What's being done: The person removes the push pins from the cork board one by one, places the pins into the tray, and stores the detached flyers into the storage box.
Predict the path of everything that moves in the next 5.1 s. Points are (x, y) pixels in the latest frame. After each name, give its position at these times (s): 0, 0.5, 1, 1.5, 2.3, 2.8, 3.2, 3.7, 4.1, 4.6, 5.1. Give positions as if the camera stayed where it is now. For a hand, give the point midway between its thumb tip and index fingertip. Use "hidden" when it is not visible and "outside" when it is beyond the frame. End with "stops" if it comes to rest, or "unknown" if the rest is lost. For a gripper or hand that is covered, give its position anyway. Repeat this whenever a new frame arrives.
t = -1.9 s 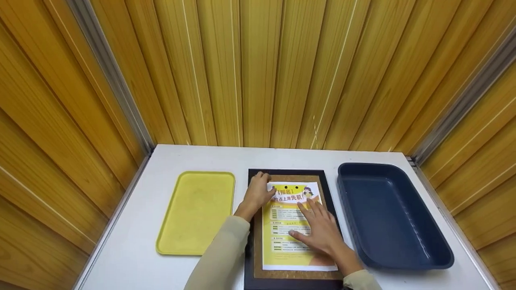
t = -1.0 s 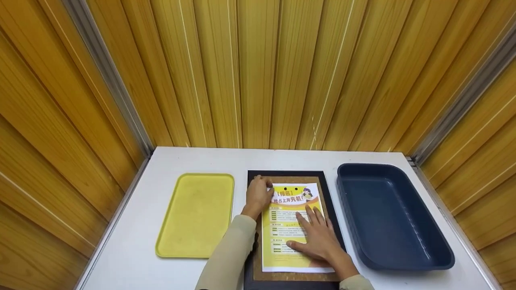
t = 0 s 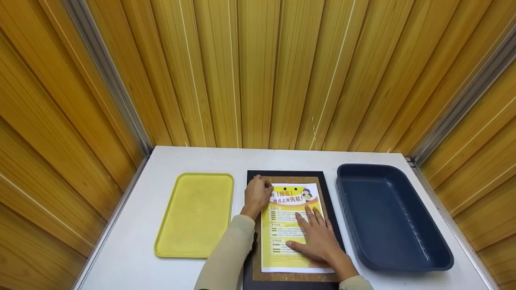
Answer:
black push pin: (272, 188) (271, 185) (251, 173) (227, 177) hidden hidden hidden hidden hidden (220, 197) (220, 197)
left hand: (276, 189) (274, 187) (254, 176) (231, 180) (225, 196) (225, 198) (226, 198) (226, 197) (238, 188) (273, 177) (290, 179)

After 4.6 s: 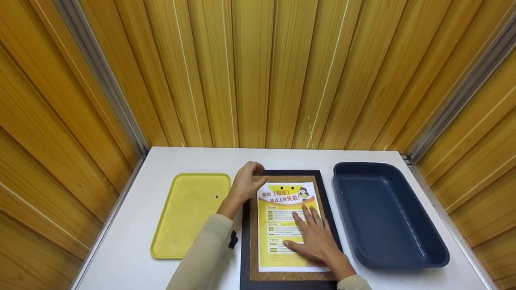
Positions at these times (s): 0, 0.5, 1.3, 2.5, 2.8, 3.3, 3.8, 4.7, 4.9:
left hand: (270, 176) (286, 178) (286, 190) stops

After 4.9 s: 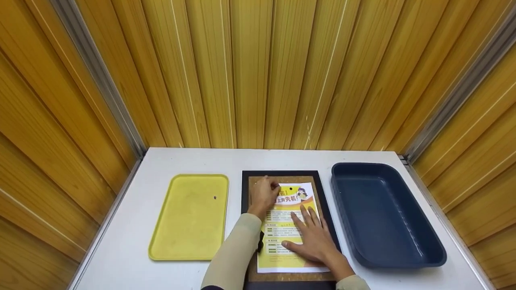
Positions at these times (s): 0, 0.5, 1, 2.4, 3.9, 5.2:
black push pin: (280, 188) (280, 188) (280, 187) (278, 185) (217, 186) (212, 197)
left hand: (283, 189) (283, 189) (283, 189) (282, 186) (221, 189) (215, 198)

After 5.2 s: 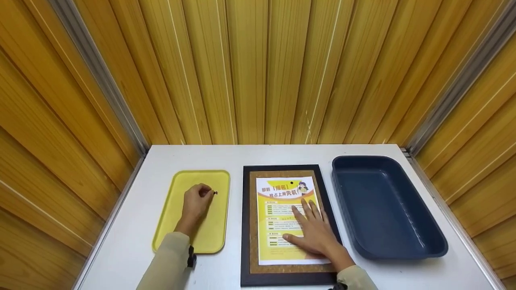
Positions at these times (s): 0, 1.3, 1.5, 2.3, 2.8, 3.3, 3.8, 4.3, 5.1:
left hand: (216, 193) (284, 173) (288, 173) (296, 181) stops

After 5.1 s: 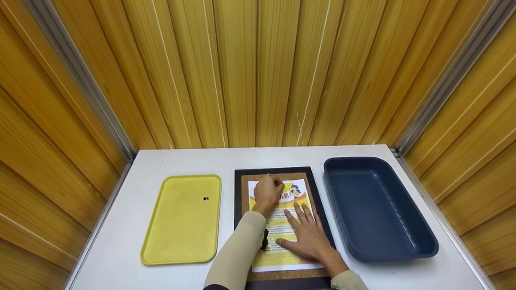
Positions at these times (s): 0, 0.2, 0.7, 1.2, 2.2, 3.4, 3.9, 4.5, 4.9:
black push pin: (284, 185) (283, 185) (281, 184) (275, 180) (214, 185) (202, 196) stops
left hand: (287, 187) (286, 186) (285, 185) (279, 182) (219, 187) (206, 197) (206, 195) (241, 187) (264, 183)

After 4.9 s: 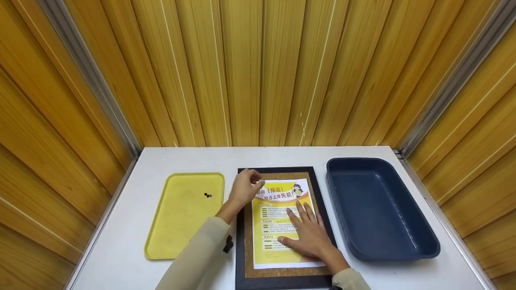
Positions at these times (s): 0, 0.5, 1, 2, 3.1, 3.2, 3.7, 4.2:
left hand: (267, 182) (288, 182) (297, 184) stops

